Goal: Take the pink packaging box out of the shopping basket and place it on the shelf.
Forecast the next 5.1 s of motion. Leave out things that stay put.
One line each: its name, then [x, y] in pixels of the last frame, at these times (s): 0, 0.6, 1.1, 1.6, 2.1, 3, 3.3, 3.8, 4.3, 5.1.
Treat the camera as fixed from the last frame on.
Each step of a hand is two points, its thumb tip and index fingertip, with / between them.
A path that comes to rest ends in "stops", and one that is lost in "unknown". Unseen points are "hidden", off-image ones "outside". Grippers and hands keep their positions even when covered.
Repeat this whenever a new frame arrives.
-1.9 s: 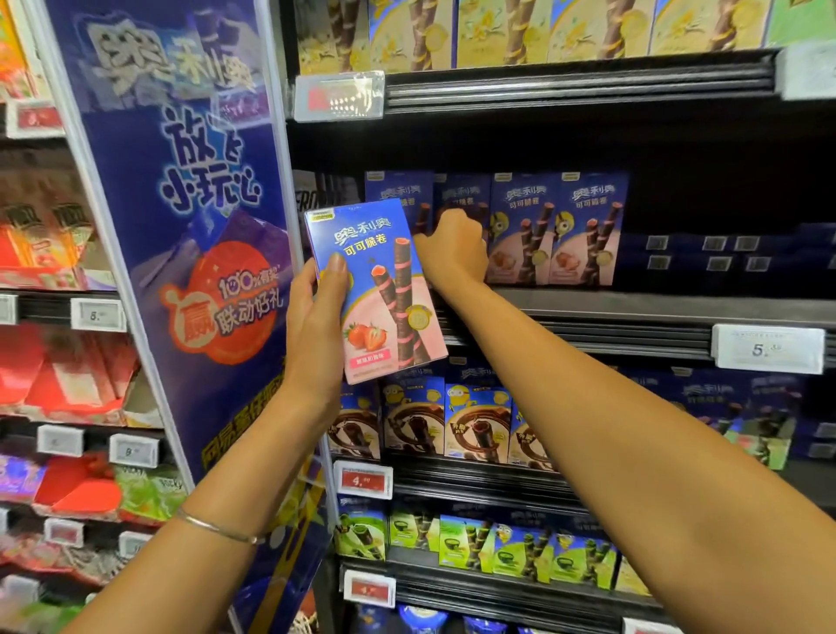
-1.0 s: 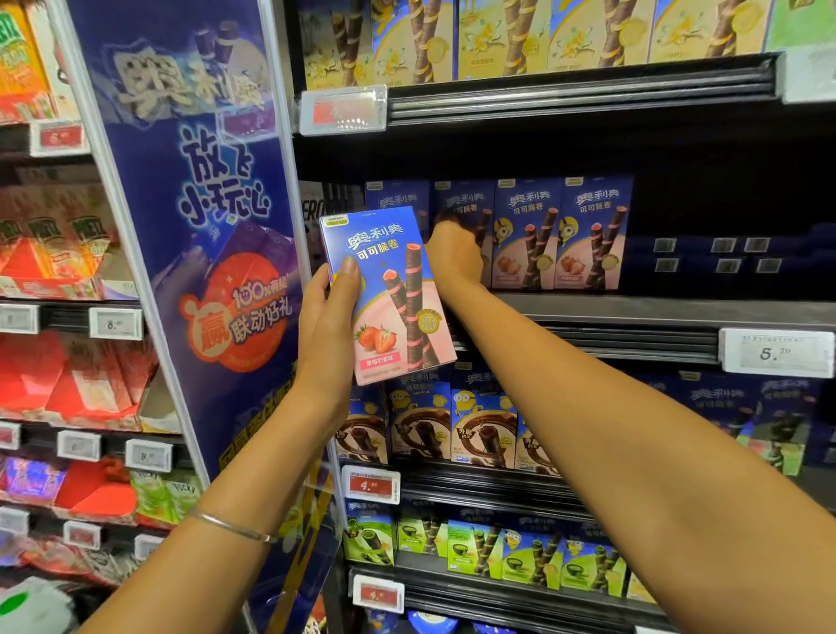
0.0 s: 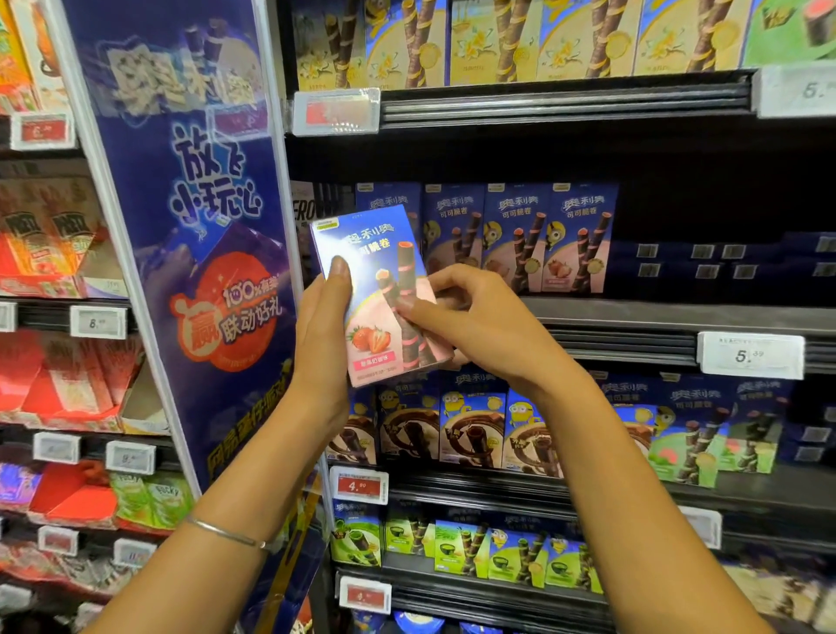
pink and blue strawberry wafer roll box: [381, 295] [481, 224] [476, 243] [459, 241] [453, 240] [460, 240] stops
pink and blue strawberry wafer roll box: hidden [372, 293] [372, 290] [379, 289] [381, 286] [470, 256] [567, 226] [533, 240] [519, 239] [518, 240]
pink and blue strawberry wafer roll box: hidden hidden hidden hidden hidden [394, 267] [399, 264] [411, 270] [415, 271] [607, 232]
left hand: [346, 258]/[373, 269] [381, 277]/[369, 282] [382, 273]/[364, 275] [387, 272]/[367, 271] [390, 268]/[367, 266] [397, 254]/[374, 240] [405, 268]/[369, 243] [415, 271]/[378, 245] [420, 270]/[382, 244] [463, 226]/[411, 195]
right hand: [399, 294]/[412, 293] [495, 239]/[497, 237] [481, 257]/[518, 254] [486, 260]/[498, 255] [470, 243]/[502, 248] [495, 253]/[492, 245] [582, 229]/[595, 220] [561, 246]/[574, 245] [547, 250]/[560, 243] [619, 238]/[643, 221]

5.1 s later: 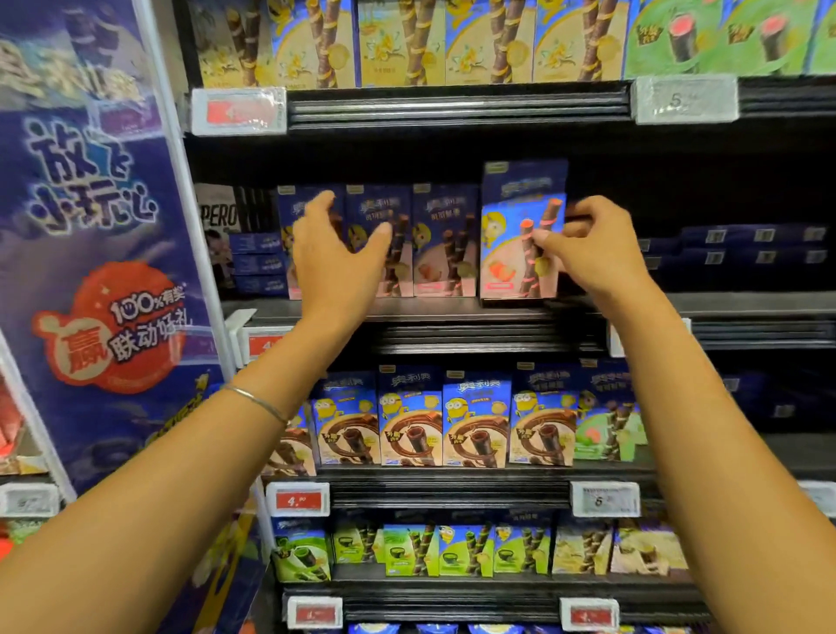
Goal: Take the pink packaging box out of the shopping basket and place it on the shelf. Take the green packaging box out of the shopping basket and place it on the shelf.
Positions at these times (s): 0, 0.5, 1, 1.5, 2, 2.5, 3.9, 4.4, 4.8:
left hand: [385, 227]/[332, 197] [342, 243]/[268, 229] [343, 259]/[282, 249] [347, 260]/[273, 247] [323, 226]/[265, 224] [417, 615]/[425, 587] outside outside outside
right hand: [532, 235]/[554, 219] [536, 243]/[551, 238] [524, 250]/[522, 248] [512, 267]/[507, 262] [521, 246]/[517, 240] outside outside outside outside

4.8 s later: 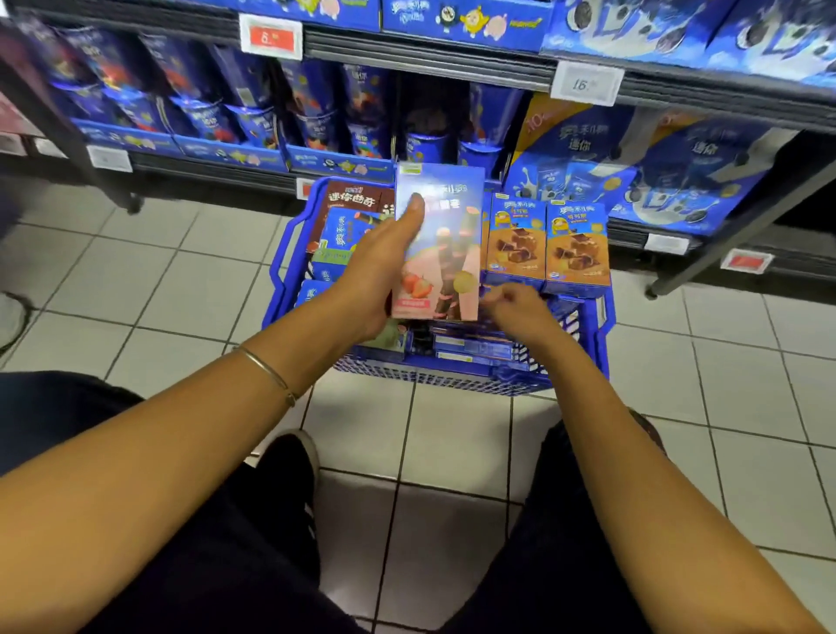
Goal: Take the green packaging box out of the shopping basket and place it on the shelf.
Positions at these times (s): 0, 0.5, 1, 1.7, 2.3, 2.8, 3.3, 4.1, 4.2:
pink and blue strawberry wafer roll box: [438, 242] [425, 259] [389, 232] [396, 235] hidden hidden hidden hidden hidden
pink and blue strawberry wafer roll box: [470, 345] [459, 347] [520, 270] [446, 255] [418, 262] [410, 274] [397, 264] stops
pink and blue strawberry wafer roll box: hidden hidden hidden hidden [448, 345] [451, 352] [450, 344] [514, 245] [483, 245]
left hand: [422, 196]/[431, 226] [409, 221]/[426, 245] [376, 195]/[394, 217] [437, 229]/[434, 240] [399, 236]/[409, 254] [392, 251]/[408, 263] [377, 240]/[394, 255] [379, 231]/[382, 245] [385, 232]/[393, 248]
right hand: [478, 300]/[488, 314] [455, 353]/[471, 349] [537, 261]/[532, 272] [461, 250]/[468, 249] [455, 359]/[465, 357] [466, 358]/[471, 361] [449, 356]/[462, 364] [538, 210]/[530, 234] [508, 210]/[503, 239]

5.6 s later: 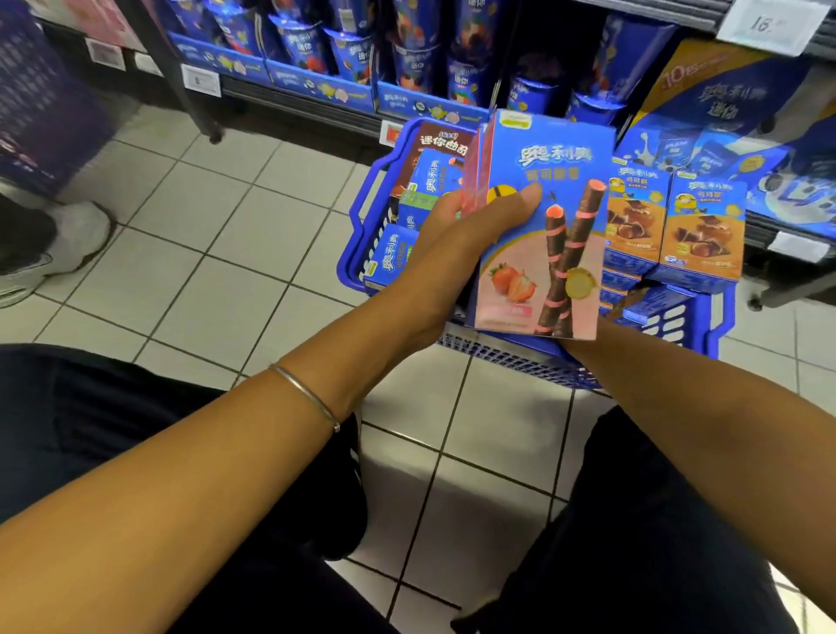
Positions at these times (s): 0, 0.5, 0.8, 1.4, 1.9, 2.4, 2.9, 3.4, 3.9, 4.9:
pink and blue strawberry wafer roll box: [543, 226] [513, 128] outside hidden hidden hidden hidden hidden hidden hidden
pink and blue strawberry wafer roll box: hidden [553, 305] [721, 68] hidden hidden hidden hidden hidden hidden hidden
left hand: [533, 205]/[515, 218] [512, 137]/[502, 152] [489, 33]/[479, 60] unknown

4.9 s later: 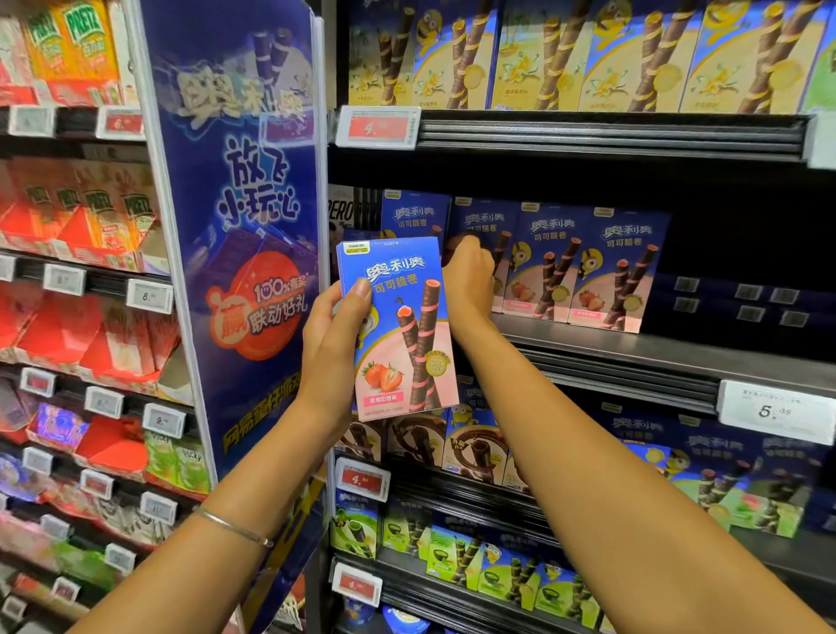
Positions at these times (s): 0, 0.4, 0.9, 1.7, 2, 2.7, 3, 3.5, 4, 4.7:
pink and blue strawberry wafer roll box: hidden hidden hidden hidden hidden hidden hidden [443, 283] [434, 282] [516, 277]
pink and blue strawberry wafer roll box: hidden hidden [406, 318] [394, 319] [398, 322] [447, 300] [501, 299] [584, 270] [553, 265] [586, 243]
pink and blue strawberry wafer roll box: [398, 328] [419, 330] [521, 277] [486, 259] [485, 258] [535, 230] stops
pink and blue strawberry wafer roll box: [414, 229] [441, 231] stops
left hand: [369, 289]/[379, 298] [385, 277]/[398, 285] [383, 278]/[395, 292] [369, 278]/[380, 295] [376, 279]/[391, 296] [422, 259]/[426, 272] [444, 247]/[476, 266] [418, 255]/[415, 252] [410, 258]/[404, 252] [493, 254]/[486, 246]
right hand: [429, 257]/[452, 256] [427, 297]/[441, 297] [521, 272]/[528, 261] [492, 258]/[521, 259] [489, 259]/[520, 260] [468, 295]/[487, 284] [519, 297]/[527, 303] [602, 270]/[617, 275] [569, 267]/[593, 269] [544, 287]/[553, 274]

